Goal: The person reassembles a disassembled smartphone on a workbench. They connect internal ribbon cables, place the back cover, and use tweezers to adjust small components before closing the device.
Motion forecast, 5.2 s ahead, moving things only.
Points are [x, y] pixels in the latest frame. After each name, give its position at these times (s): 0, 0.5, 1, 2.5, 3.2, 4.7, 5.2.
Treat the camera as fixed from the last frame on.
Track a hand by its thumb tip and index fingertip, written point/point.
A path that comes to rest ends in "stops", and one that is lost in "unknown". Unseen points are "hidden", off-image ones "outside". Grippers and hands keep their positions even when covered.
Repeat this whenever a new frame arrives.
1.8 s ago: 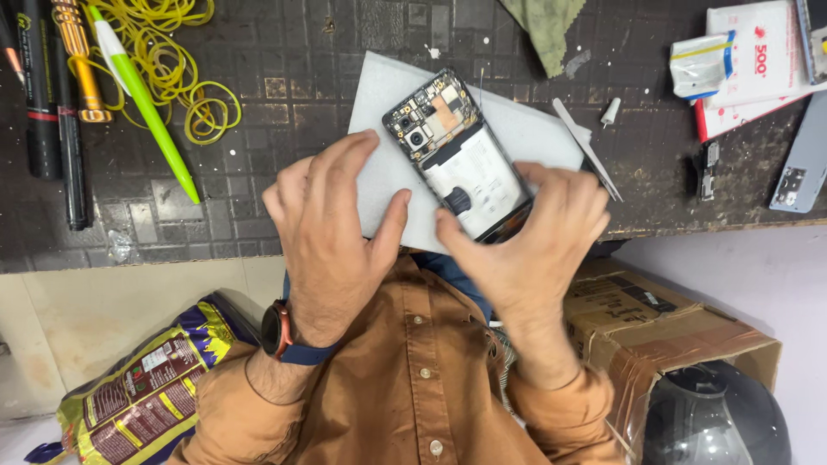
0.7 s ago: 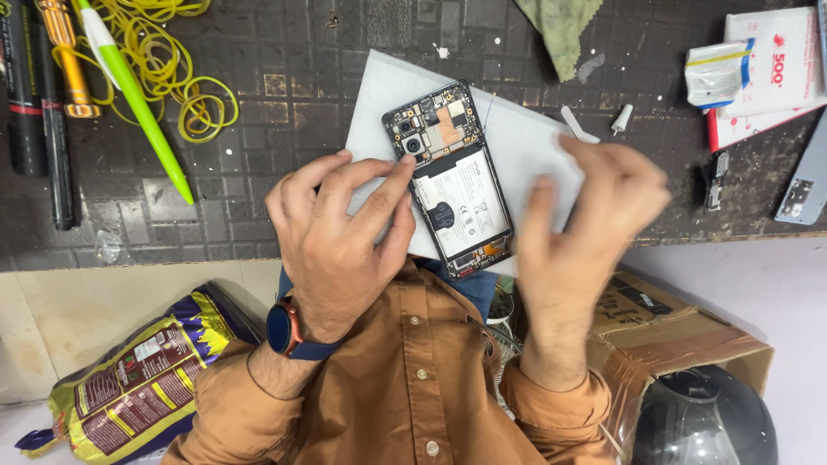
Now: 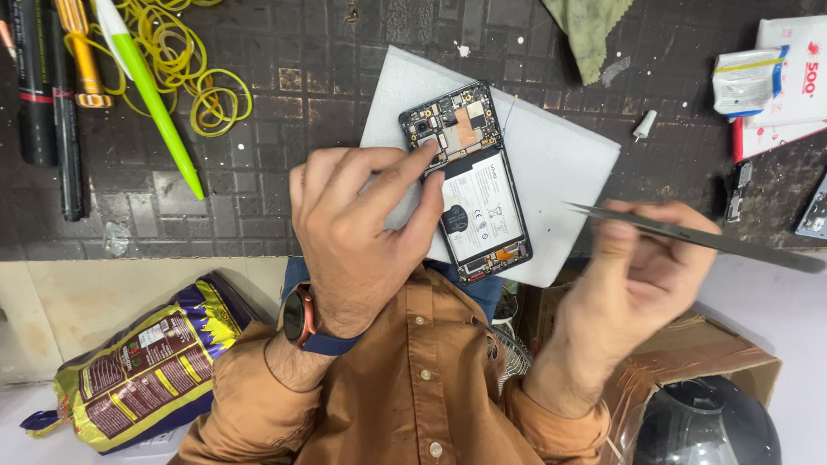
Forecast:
metal tweezers: [698, 238] [545, 186] [538, 188] [553, 168] [549, 173] [623, 177] [523, 109]
left hand: [433, 176]/[429, 144] [430, 173]/[427, 151] [431, 173]/[430, 154] [432, 166]/[423, 160] [434, 169]/[424, 163] [429, 176]/[422, 169] [424, 190]/[402, 158]
right hand: [613, 222]/[641, 220] [501, 180]/[515, 173] [490, 182]/[502, 175] [502, 164]/[517, 152] [493, 167]/[505, 160] [538, 161]/[558, 136] [454, 157]/[501, 92]

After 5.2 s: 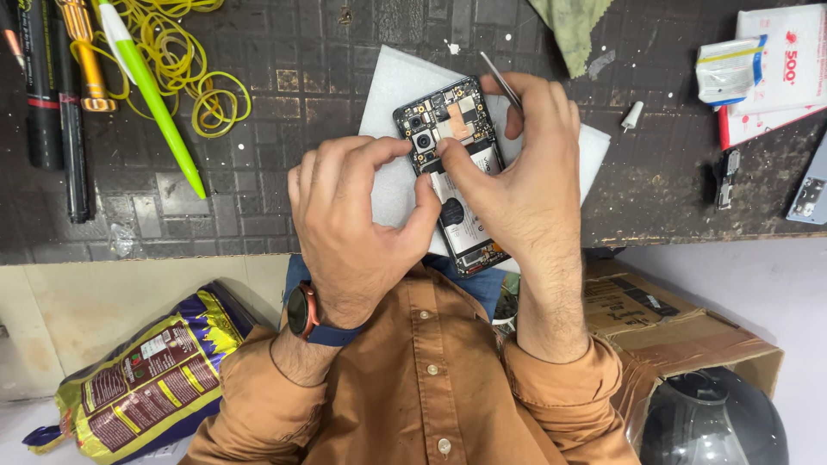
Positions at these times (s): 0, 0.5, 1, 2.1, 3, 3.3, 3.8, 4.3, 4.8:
opened smartphone with exposed battery: [457, 176] [454, 175] [452, 175] [460, 168] [475, 185] [476, 184] [479, 179] [483, 181] [483, 186]
metal tweezers: [512, 96] [512, 91] [471, 191] [523, 195] [504, 184] [497, 181] [487, 203] [478, 218] [470, 232]
left hand: [422, 180]/[400, 147] [418, 177]/[395, 140] [419, 184]/[386, 120] [397, 186]/[387, 120] [374, 195]/[374, 114] [373, 194]/[374, 114] [375, 192]/[375, 114] [391, 188]/[419, 122] [385, 194]/[402, 106]
right hand: [449, 149]/[491, 84] [452, 140]/[499, 75] [472, 184]/[443, 153] [437, 243]/[522, 161] [485, 207]/[496, 136] [477, 193]/[455, 142] [485, 193]/[454, 153] [469, 211]/[456, 153] [470, 219]/[448, 167]

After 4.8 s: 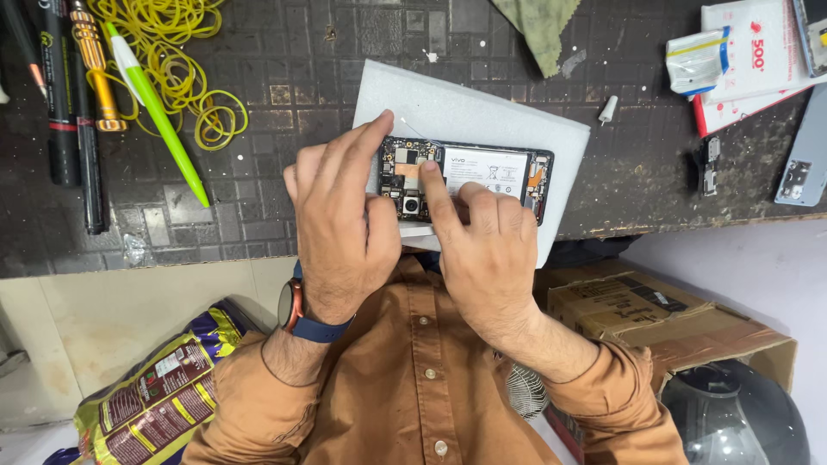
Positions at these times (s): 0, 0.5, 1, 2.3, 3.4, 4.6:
metal tweezers: [457, 229] [459, 226] [455, 217] [509, 262] [649, 128] [638, 139]
left hand: [374, 196]/[383, 114] [372, 198]/[381, 120] [371, 196]/[383, 117] [438, 217]/[428, 150] [461, 214]/[418, 160] [412, 196]/[438, 143]
right hand: [458, 217]/[432, 169] [456, 210]/[435, 158] [459, 210]/[436, 159] [518, 250]/[517, 200] [640, 162]/[677, 136] [480, 225]/[504, 164]

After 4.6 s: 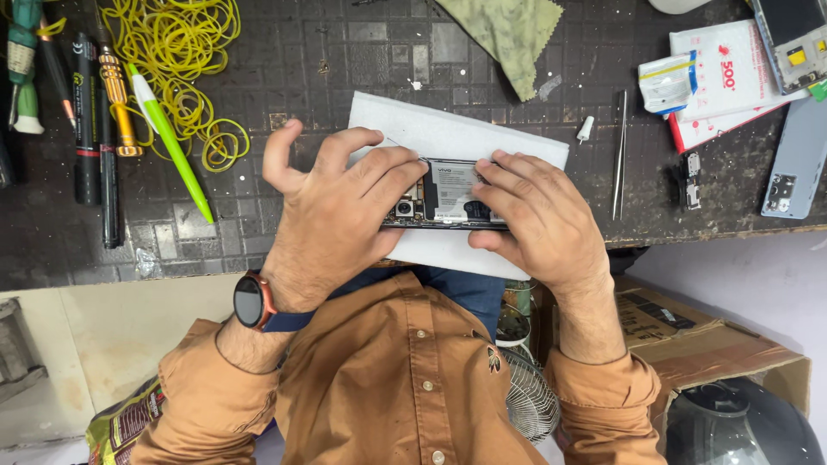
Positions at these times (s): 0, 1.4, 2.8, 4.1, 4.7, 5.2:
left hand: [399, 216]/[418, 167] [419, 215]/[414, 199] [415, 222]/[415, 197] [417, 219]/[417, 184] stops
right hand: [461, 241]/[479, 184] [474, 213]/[469, 206] [485, 214]/[475, 201] [486, 210]/[477, 195] stops

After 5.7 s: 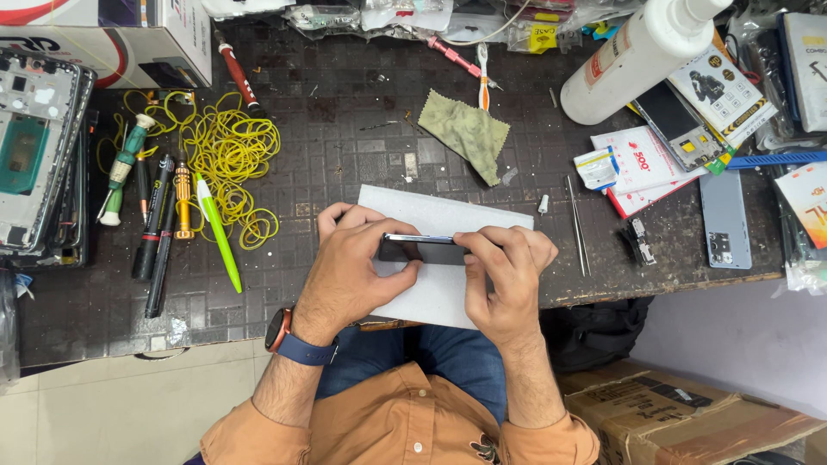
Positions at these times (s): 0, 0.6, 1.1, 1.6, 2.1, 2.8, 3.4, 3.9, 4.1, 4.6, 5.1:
left hand: [412, 270]/[411, 239] [412, 270]/[411, 239] [412, 270]/[411, 239] [412, 269]/[411, 240] [412, 268]/[411, 239] [411, 269]/[412, 245] [379, 217]/[374, 190] [412, 230]/[417, 223] [414, 232]/[417, 226] [417, 246]/[419, 231] [417, 258]/[418, 237]

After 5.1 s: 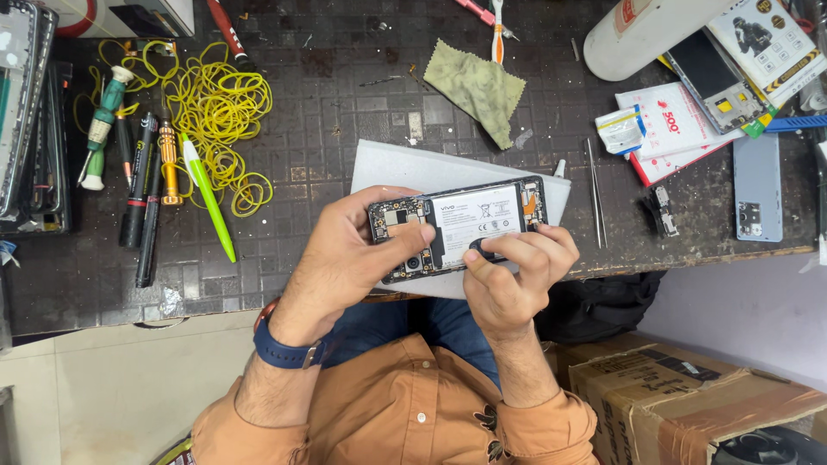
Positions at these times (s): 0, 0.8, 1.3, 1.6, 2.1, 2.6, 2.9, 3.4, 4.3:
left hand: [424, 232]/[425, 209] [430, 254]/[417, 186] [406, 268]/[417, 225] [407, 266]/[422, 236] [424, 269]/[422, 241] [420, 267]/[418, 242] [420, 253]/[418, 233] [423, 242]/[414, 224] [422, 241]/[412, 219]
right hand: [468, 247]/[469, 264] [473, 240]/[479, 259] [481, 236]/[486, 250] [473, 241]/[481, 258] [473, 238]/[475, 251] [470, 242]/[470, 242] [463, 237]/[464, 238] [459, 224]/[459, 221] [457, 217]/[458, 214]

